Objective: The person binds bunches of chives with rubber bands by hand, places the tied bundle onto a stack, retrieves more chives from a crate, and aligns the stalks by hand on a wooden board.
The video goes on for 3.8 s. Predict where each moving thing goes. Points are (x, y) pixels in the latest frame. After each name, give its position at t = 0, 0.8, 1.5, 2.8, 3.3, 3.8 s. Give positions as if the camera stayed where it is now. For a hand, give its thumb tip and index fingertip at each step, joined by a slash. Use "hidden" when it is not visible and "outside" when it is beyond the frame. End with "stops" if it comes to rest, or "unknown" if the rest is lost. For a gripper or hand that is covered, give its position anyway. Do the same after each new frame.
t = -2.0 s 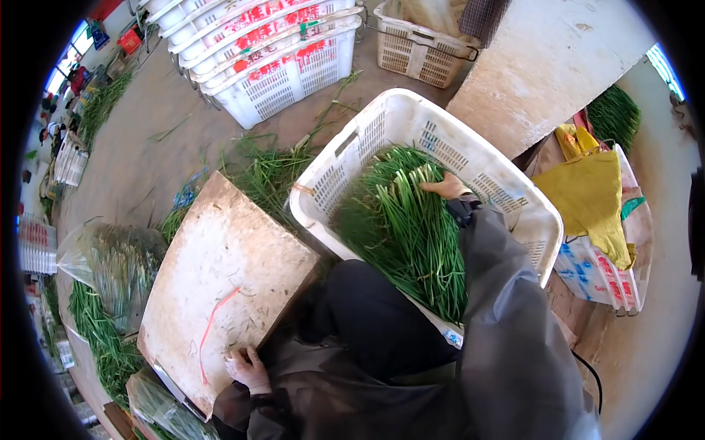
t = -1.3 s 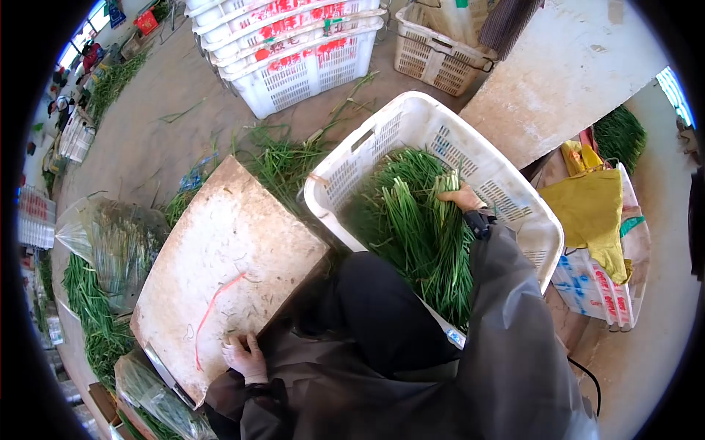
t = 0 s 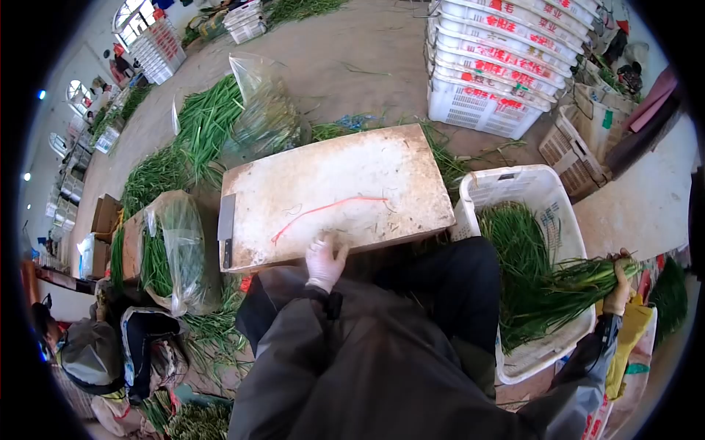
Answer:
bunch of green chives: (564, 290) (578, 306) (580, 314) (437, 124) (379, 198) (384, 208)
left hand: (344, 246)/(336, 236) (324, 248)/(316, 232) (312, 236)/(293, 219) (317, 227)/(307, 215) (343, 244)/(369, 240) (360, 252)/(380, 251)
right hand: (618, 262)/(622, 249) (649, 269)/(659, 250) (663, 259)/(670, 238) (418, 70)/(422, 34) (372, 279)/(352, 258) (394, 259)/(397, 270)

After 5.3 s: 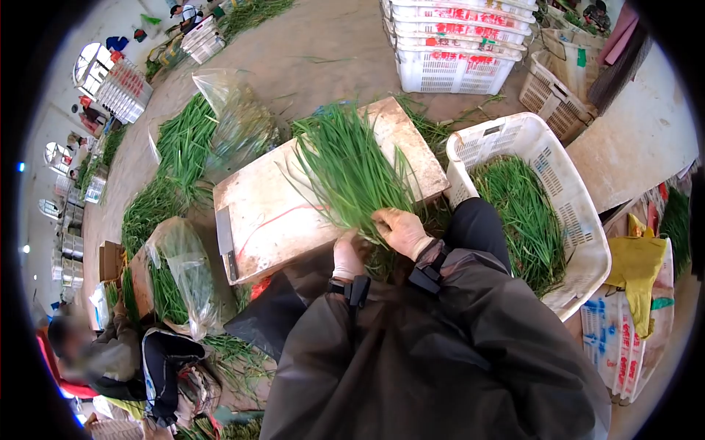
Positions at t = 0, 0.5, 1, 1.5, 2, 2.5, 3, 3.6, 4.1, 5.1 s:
left hand: (353, 229)/(358, 227) (350, 233)/(354, 228) (339, 241)/(343, 239) (347, 234)/(346, 239) (357, 233)/(358, 233) (352, 233)/(358, 234) (352, 232)/(360, 233) (359, 227)/(365, 229) (347, 229)/(355, 229) (363, 237)/(371, 251)
right hand: (377, 226)/(376, 218) (375, 216)/(374, 214) (408, 176)/(408, 175) (362, 214)/(372, 205) (381, 197)/(390, 194) (386, 212)/(387, 202) (380, 228)/(380, 216) (386, 189)/(386, 187) (434, 106)/(448, 89) (370, 225)/(370, 233)

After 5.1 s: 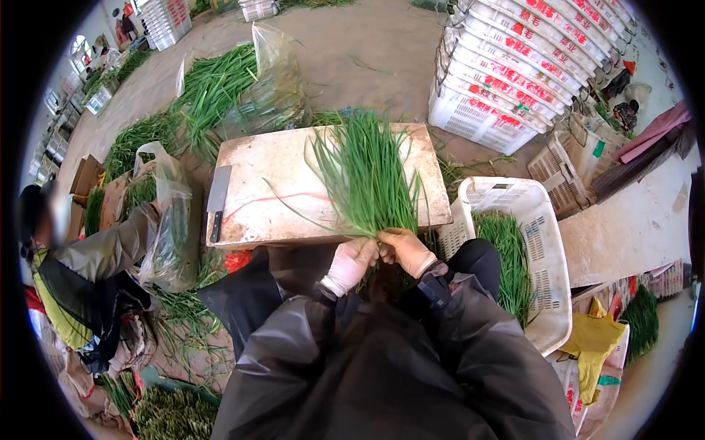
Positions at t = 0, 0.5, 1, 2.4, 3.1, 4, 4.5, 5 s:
left hand: (373, 242)/(375, 257) (335, 304)/(330, 302) (347, 257)/(349, 254) (365, 235)/(370, 236) (371, 235)/(381, 232) (359, 229)/(378, 228) (379, 239)/(380, 232) (368, 242)/(373, 241)
right hand: (380, 233)/(377, 241) (409, 201)/(404, 205) (353, 272)/(356, 268) (364, 248)/(365, 239) (393, 231)/(406, 225) (372, 231)/(371, 225) (385, 233)/(398, 222) (394, 227)/(402, 216)

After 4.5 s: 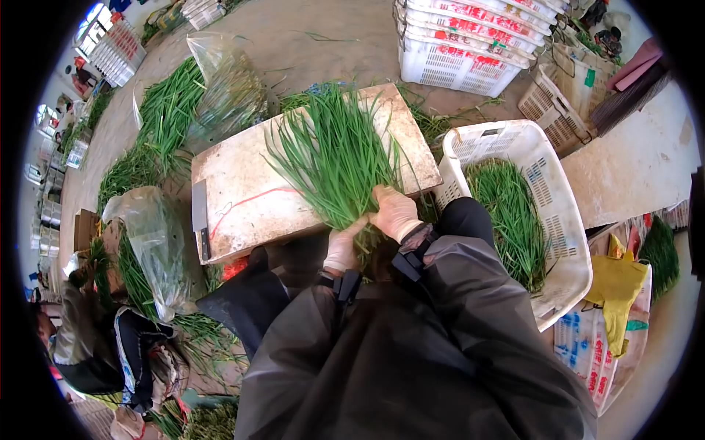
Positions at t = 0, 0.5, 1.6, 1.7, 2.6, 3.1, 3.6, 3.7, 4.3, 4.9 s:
left hand: (361, 219)/(362, 211) (352, 224)/(359, 221) (347, 214)/(352, 213) (343, 213)/(347, 214) (334, 220)/(336, 223) (317, 215)/(321, 221) (310, 213)/(316, 221) (311, 213)/(317, 220) (338, 226)/(347, 223) (343, 226)/(344, 230)
right hand: (367, 212)/(379, 197) (376, 203)/(382, 189) (362, 237)/(368, 236) (369, 245)/(376, 242) (351, 236)/(353, 224) (366, 295)/(367, 291) (352, 217)/(353, 211) (350, 219)/(351, 213) (359, 210)/(360, 198) (364, 200)/(366, 198)

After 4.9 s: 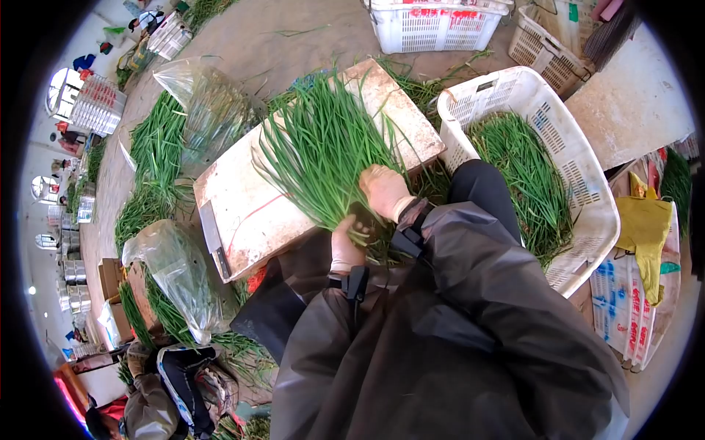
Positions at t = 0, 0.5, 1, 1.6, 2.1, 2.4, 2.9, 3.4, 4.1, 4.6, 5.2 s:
left hand: (351, 216)/(353, 219) (359, 213)/(362, 211) (372, 208)/(377, 201) (360, 212)/(367, 204) (363, 214)/(364, 208) (363, 214)/(364, 208) (353, 210)/(352, 211) (364, 216)/(367, 212) (360, 214)/(365, 214) (361, 214)/(364, 211) (361, 216)/(360, 215)
right hand: (367, 185)/(369, 182) (425, 119)/(425, 99) (396, 192)/(398, 185) (382, 188)/(384, 184) (380, 214)/(378, 197) (398, 190)/(412, 188) (387, 199)/(392, 197) (377, 215)/(383, 211) (379, 189)/(380, 185) (372, 189)/(376, 187) (372, 166)/(375, 162)

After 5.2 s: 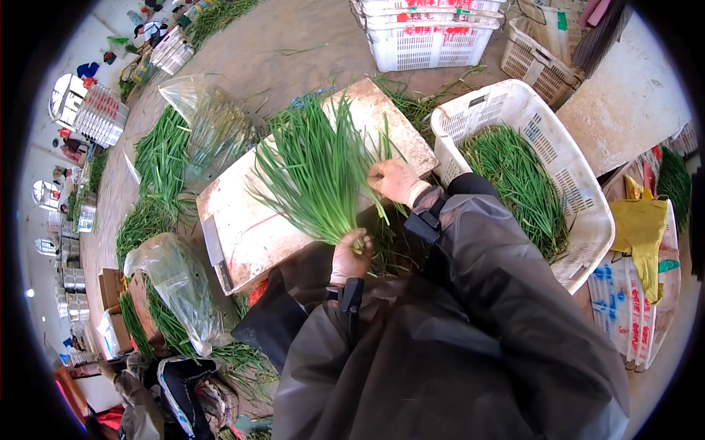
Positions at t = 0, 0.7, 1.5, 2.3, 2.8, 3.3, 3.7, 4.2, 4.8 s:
left hand: (358, 230)/(357, 230) (360, 233)/(357, 233) (360, 233)/(358, 232) (360, 232)/(361, 229) (367, 224)/(366, 221) stops
right hand: (368, 182)/(372, 179) (368, 177)/(373, 174) (382, 221)/(380, 212) (378, 178)/(378, 180) (382, 201)/(382, 206) (385, 204)/(390, 198) (386, 208)/(392, 202) (374, 215)/(376, 212) (371, 193)/(370, 197)

